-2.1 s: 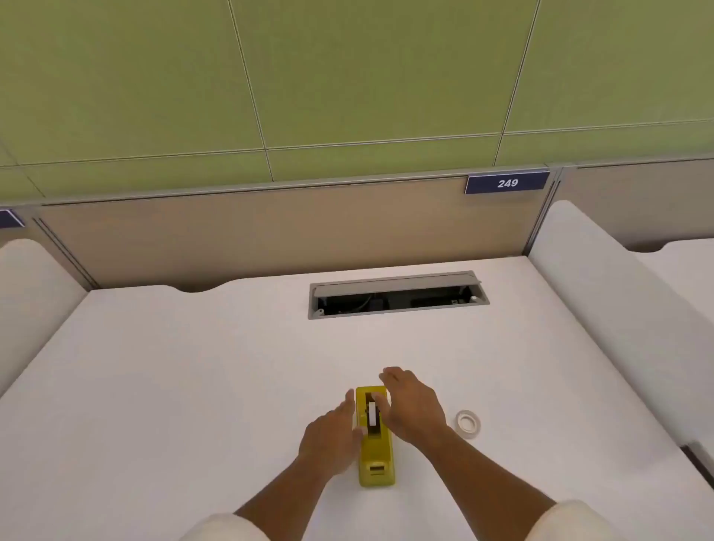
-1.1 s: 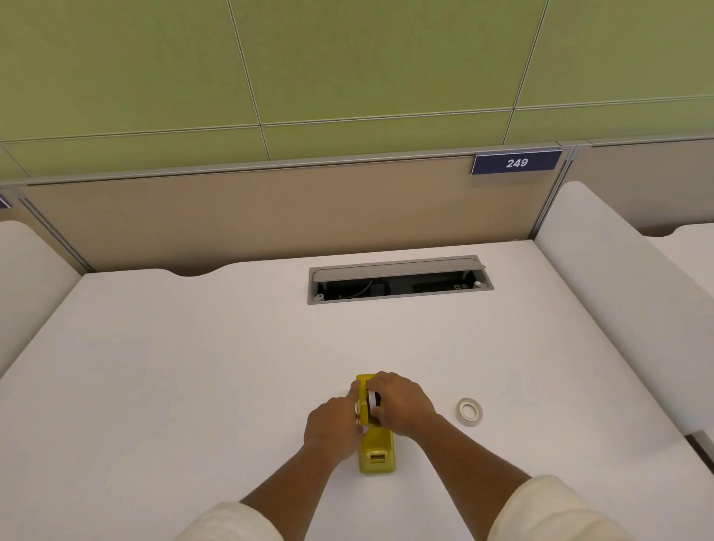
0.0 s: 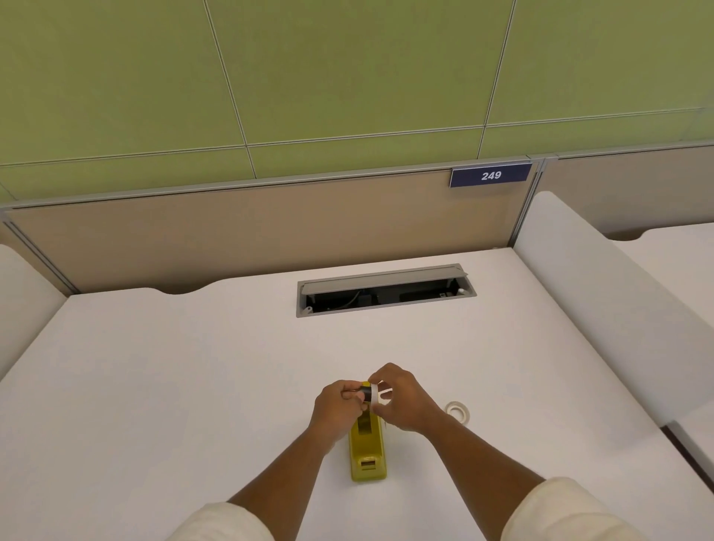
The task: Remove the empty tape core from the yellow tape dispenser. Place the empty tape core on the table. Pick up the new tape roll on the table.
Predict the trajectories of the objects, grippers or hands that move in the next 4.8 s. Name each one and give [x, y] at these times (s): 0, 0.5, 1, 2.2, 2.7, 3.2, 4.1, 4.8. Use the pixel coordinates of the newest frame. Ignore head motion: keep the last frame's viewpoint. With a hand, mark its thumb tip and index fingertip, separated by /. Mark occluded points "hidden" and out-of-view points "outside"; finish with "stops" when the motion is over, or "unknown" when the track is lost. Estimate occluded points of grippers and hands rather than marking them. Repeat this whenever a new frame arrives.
empty white tape core: [375, 394] [393, 393] [419, 387] [426, 390] stops
new white tape roll: [456, 413] [456, 413] hidden hidden [454, 406] [436, 374] [386, 371] [364, 391]
black dispenser spindle: [366, 394] [377, 392] [395, 384] [411, 377] [410, 380] [409, 375] [377, 371] [359, 391]
left hand: [357, 395]/[361, 388] [370, 393]/[376, 387] [398, 384]/[393, 374] [407, 378]/[406, 370] [408, 380]/[405, 374] [402, 377]/[404, 369] [376, 375]/[378, 363] [357, 402]/[359, 385]
right hand: [373, 406]/[370, 383] [387, 404]/[386, 381] [413, 396]/[413, 374] [427, 406]/[437, 377] [451, 421]/[444, 395] [427, 383]/[431, 365] [380, 383]/[383, 362] [367, 407]/[363, 380]

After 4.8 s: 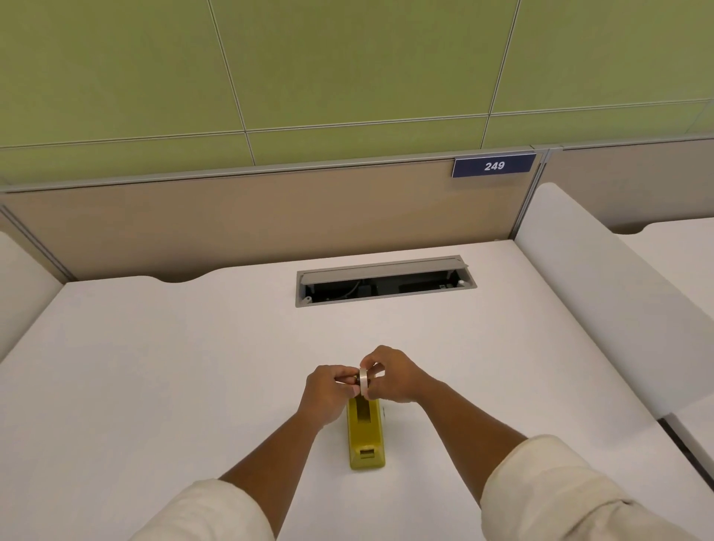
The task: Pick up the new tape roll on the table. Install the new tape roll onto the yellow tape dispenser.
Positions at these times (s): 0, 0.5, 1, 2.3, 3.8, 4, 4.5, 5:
new white tape roll: [364, 380] [364, 393] [365, 396] [362, 399] stops
black dispenser spindle: [358, 380] [358, 392] [359, 395] [358, 398] hidden hidden hidden hidden
left hand: [357, 391]/[358, 375] [354, 401]/[353, 385] [356, 401]/[356, 384] [368, 406]/[362, 380] [351, 410]/[350, 377] stops
right hand: [366, 397]/[363, 370] [365, 409]/[361, 382] [366, 411]/[362, 382] [357, 411]/[358, 387] [369, 425]/[366, 426] [368, 435]/[367, 433] [367, 458]/[366, 455] [369, 463]/[376, 457]

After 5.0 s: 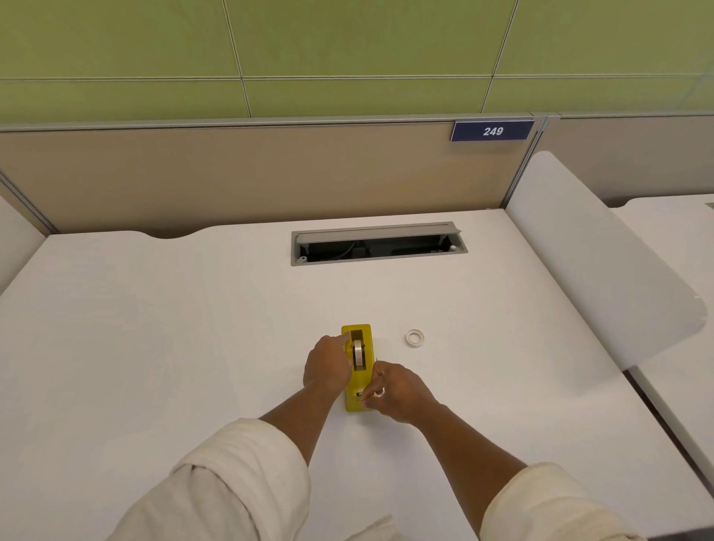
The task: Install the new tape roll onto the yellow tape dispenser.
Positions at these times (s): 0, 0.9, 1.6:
right hand: [366, 403]/[372, 397] [364, 410]/[372, 391] [361, 393]/[361, 386]

